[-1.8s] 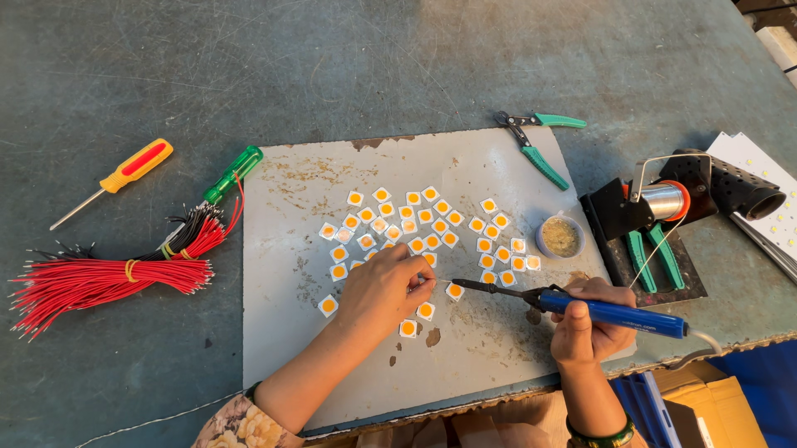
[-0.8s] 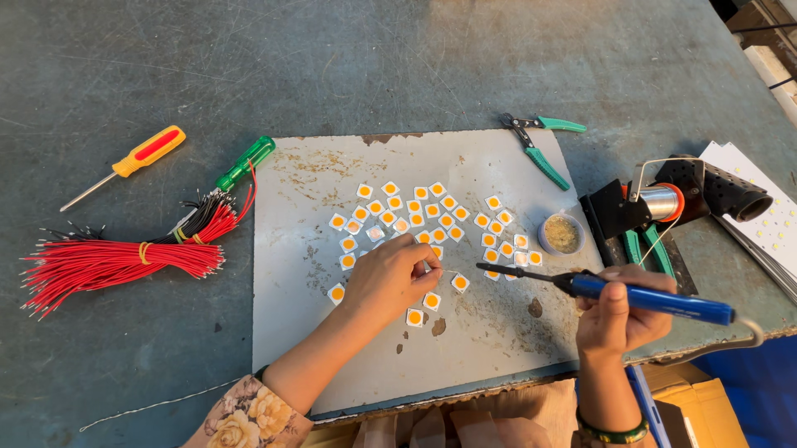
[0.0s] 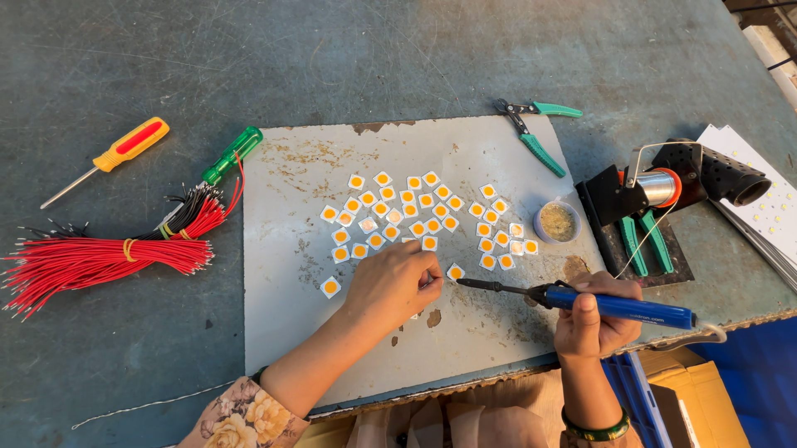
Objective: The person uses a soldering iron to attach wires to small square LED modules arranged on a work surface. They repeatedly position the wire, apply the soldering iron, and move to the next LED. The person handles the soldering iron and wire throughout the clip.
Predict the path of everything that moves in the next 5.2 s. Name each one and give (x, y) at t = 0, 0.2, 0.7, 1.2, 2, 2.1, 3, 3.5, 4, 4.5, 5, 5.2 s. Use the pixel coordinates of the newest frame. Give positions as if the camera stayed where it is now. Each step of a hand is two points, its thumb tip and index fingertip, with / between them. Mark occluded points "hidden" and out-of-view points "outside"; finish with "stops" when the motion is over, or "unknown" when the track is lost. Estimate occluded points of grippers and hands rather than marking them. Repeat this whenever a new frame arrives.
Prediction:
blue soldering iron: (585, 301) (585, 305) (631, 325) (622, 311) (580, 312) (578, 313) (626, 324) (622, 280) (629, 286) (615, 285) stops
length of solder wire: (232, 383) (232, 382) (223, 391) (221, 393) (221, 391) (220, 392) (213, 396) (223, 388) (261, 376) (262, 371) (248, 364) (243, 362)
square LED module: (456, 273) (456, 273) (456, 273) (456, 273) (456, 273) (456, 273) (456, 273) (456, 273) (456, 273) (457, 270) (507, 258) (507, 258)
left hand: (435, 282)/(429, 283) (437, 282)/(430, 282) (432, 278)/(423, 277) (438, 284)/(429, 279) (436, 285)/(428, 281) (437, 284)/(428, 282) (429, 272)/(421, 272) (444, 283)/(436, 279) (427, 281)/(423, 274) (471, 295)/(465, 286) (393, 251)/(386, 246) (392, 308)/(387, 300)
right hand: (588, 297)/(593, 289) (582, 302)/(588, 294) (648, 320)/(647, 318) (634, 308)/(629, 299) (579, 313)/(587, 297) (576, 313)/(585, 299) (634, 317)/(634, 309) (663, 283)/(643, 275) (664, 295)/(644, 282) (653, 294)/(635, 281) (659, 292)/(632, 284) (656, 287)/(635, 280)

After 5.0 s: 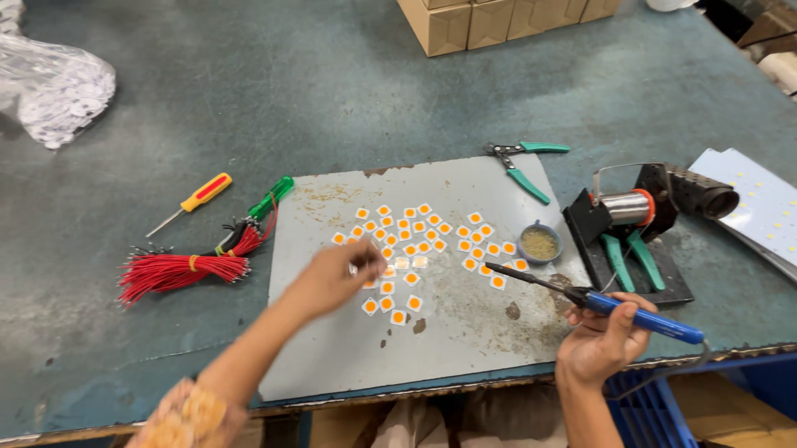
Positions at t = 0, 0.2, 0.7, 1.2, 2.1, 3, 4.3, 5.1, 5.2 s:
blue soldering iron: (600, 302) (595, 298) (588, 296) (589, 298) (584, 298) (585, 300) (575, 311) (560, 319) (560, 318)
length of solder wire: (258, 350) (255, 348) (251, 320) (240, 324) (295, 273) (318, 274) (303, 276) stops
square LED module: (413, 302) (413, 302) (413, 302) (413, 302) (413, 302) (447, 305) (439, 297) stops
left hand: (381, 267)/(378, 264) (380, 316)/(377, 310) (416, 276)/(411, 273) (361, 338)/(360, 332) (418, 322)/(413, 315) (444, 311)/(436, 308) (431, 291)/(424, 286) (434, 297)/(423, 293) (434, 297)/(424, 293)
right hand: (636, 308)/(616, 303) (631, 302)/(617, 298) (618, 300)/(611, 299) (619, 301)/(607, 303) (616, 299)/(605, 297) (613, 303)/(602, 300) (599, 312)/(594, 309) (572, 314)/(580, 311) (571, 314)/(579, 311)

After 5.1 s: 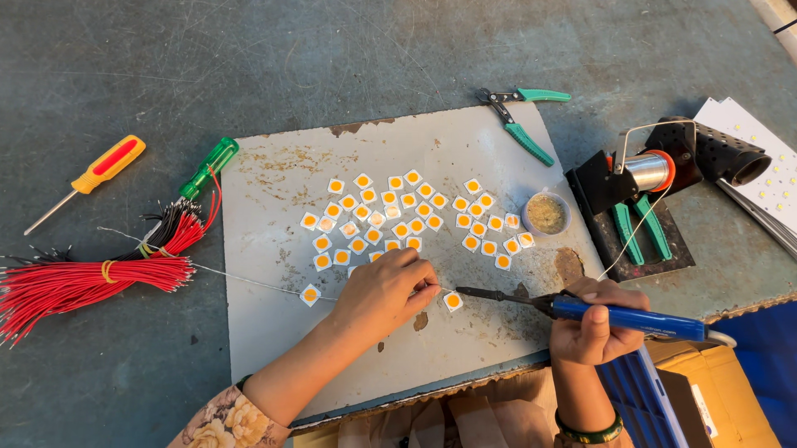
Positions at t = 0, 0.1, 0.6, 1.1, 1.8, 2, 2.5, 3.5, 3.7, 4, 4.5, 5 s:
blue soldering iron: (583, 311) (583, 311) (580, 307) (637, 311) (594, 285) (594, 287) (599, 294) (598, 327) (588, 327) (586, 328) (573, 339) (573, 328)
length of solder wire: (271, 286) (271, 286) (270, 287) (263, 291) (265, 292) (264, 290) (270, 308) (270, 307) (271, 307) (273, 306) (276, 305) (270, 311)
left hand: (436, 290)/(423, 286) (436, 290)/(424, 286) (435, 289)/(423, 285) (432, 282)/(423, 278) (431, 307)/(421, 304) (439, 305)/(429, 300) (423, 305)/(413, 302) (435, 305)/(424, 302) (436, 303)/(426, 298) (436, 303)/(425, 298) (437, 302)/(427, 296) (431, 287)/(422, 283)
right hand: (601, 310)/(601, 300) (600, 310)/(600, 300) (597, 305)/(599, 296) (661, 311)/(654, 300) (625, 293)/(617, 285) (626, 294)/(615, 288) (628, 301)/(619, 290) (624, 332)/(617, 316) (607, 335)/(603, 315) (602, 333)/(598, 313) (566, 343)/(580, 325) (544, 331)/(563, 310)

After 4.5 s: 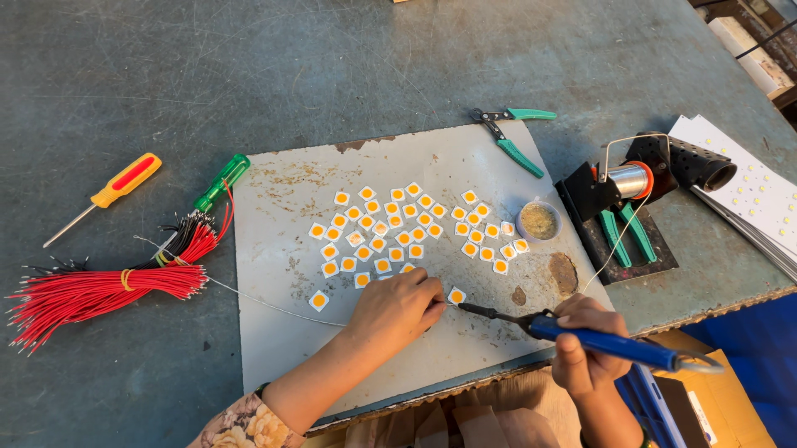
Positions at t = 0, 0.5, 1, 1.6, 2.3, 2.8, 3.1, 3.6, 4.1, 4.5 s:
blue soldering iron: (570, 333) (569, 320) (632, 292) (620, 282) (612, 273) (614, 270) (612, 270) (600, 269) (604, 269) (608, 272)
length of solder wire: (286, 311) (281, 316) (279, 311) (299, 303) (289, 321) (300, 301) (285, 313) (263, 285) (276, 260) (280, 282)
left hand: (441, 306)/(431, 300) (435, 291)/(426, 287) (437, 309)/(430, 298) (450, 281)/(443, 273) (431, 280)/(424, 276) (461, 237)/(455, 233) (429, 245)/(426, 242) (400, 216)/(400, 213) (421, 208)/(427, 208) (442, 249)/(448, 251)
right hand: (564, 337)/(576, 321) (544, 324)/(560, 305) (669, 303)/(654, 292) (662, 295)/(640, 285) (646, 280)/(631, 270) (649, 275)/(632, 267) (643, 275)/(631, 267) (631, 272)/(622, 269) (637, 273)/(629, 270) (643, 275)/(631, 272)

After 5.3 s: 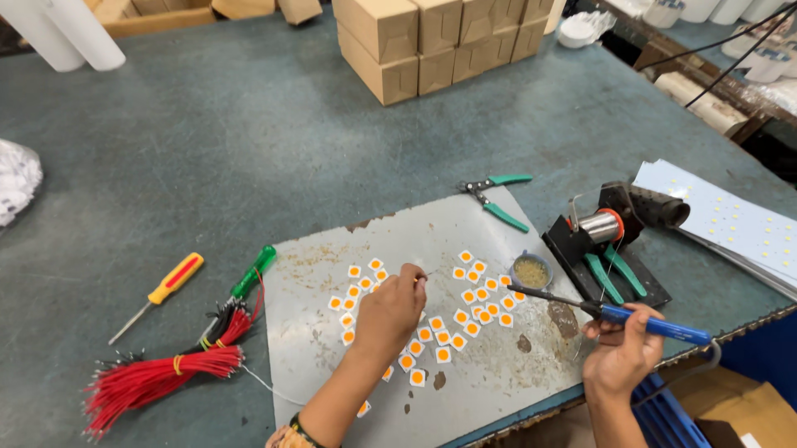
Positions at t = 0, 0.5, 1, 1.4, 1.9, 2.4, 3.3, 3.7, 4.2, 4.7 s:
length of solder wire: (286, 398) (317, 394) (318, 392) (304, 401) (319, 411) (312, 413) (312, 416) (309, 413) (274, 376) outside
square LED module: hidden (483, 352) (483, 352) (483, 352) (483, 356) (480, 361) (481, 366) stops
left hand: (424, 283)/(420, 279) (466, 326)/(468, 326) (475, 340)/(474, 342) (467, 326)/(465, 322) (482, 368)/(481, 353) (489, 369)/(465, 356) (477, 375)/(474, 354) (484, 376)/(479, 353) (396, 283)/(405, 271) (358, 442)/(356, 436)

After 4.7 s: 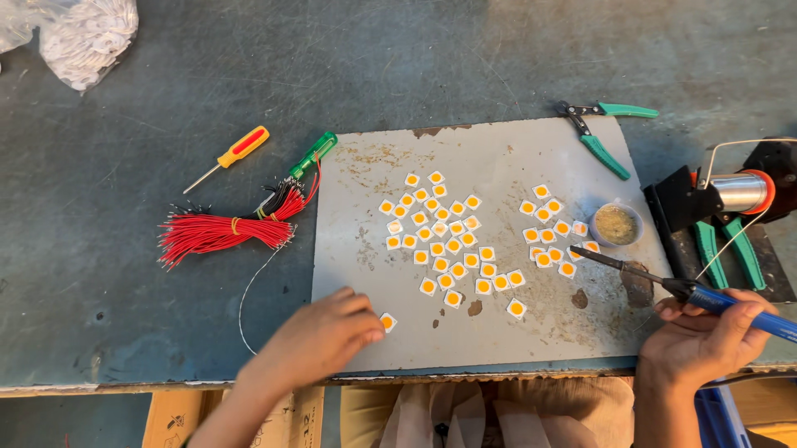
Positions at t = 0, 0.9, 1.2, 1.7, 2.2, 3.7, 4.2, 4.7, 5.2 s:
blue soldering iron: (700, 296) (689, 296) (688, 296) (684, 297) (686, 298) stops
length of solder wire: (242, 317) (242, 317) (242, 317) (313, 267) (368, 230) (375, 226) (376, 225) (372, 226) (345, 236)
left hand: (376, 339)/(375, 334) (446, 327)/(445, 321) (447, 289)/(446, 284) (450, 295)/(459, 286) (469, 332)/(467, 324) (503, 318)/(516, 299) (507, 322)/(510, 294) (504, 323)/(504, 306) (495, 307)/(499, 293)
right hand: (748, 315)/(723, 309) (739, 306)/(714, 303) (737, 307)/(717, 302) (732, 305)/(710, 301) (738, 308)/(714, 303) (743, 303)/(719, 301) (740, 302)/(718, 301) (740, 306)/(712, 305) (740, 308)/(719, 307)

